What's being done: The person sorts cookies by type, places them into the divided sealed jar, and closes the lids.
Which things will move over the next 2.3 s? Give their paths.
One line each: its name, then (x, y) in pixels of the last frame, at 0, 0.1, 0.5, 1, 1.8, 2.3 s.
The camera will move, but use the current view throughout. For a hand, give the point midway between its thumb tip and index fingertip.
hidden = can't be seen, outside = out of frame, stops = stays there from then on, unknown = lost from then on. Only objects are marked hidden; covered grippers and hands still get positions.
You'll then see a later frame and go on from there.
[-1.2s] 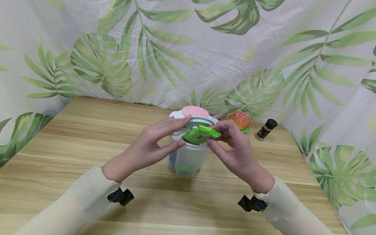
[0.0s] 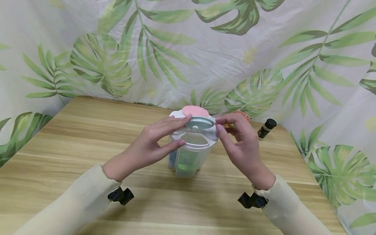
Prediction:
light blue jar lid flap: (199, 123) (199, 123) (196, 135) (193, 137) stops
right hand: (209, 127) (208, 125) (202, 128) (194, 140) (196, 143) (195, 145)

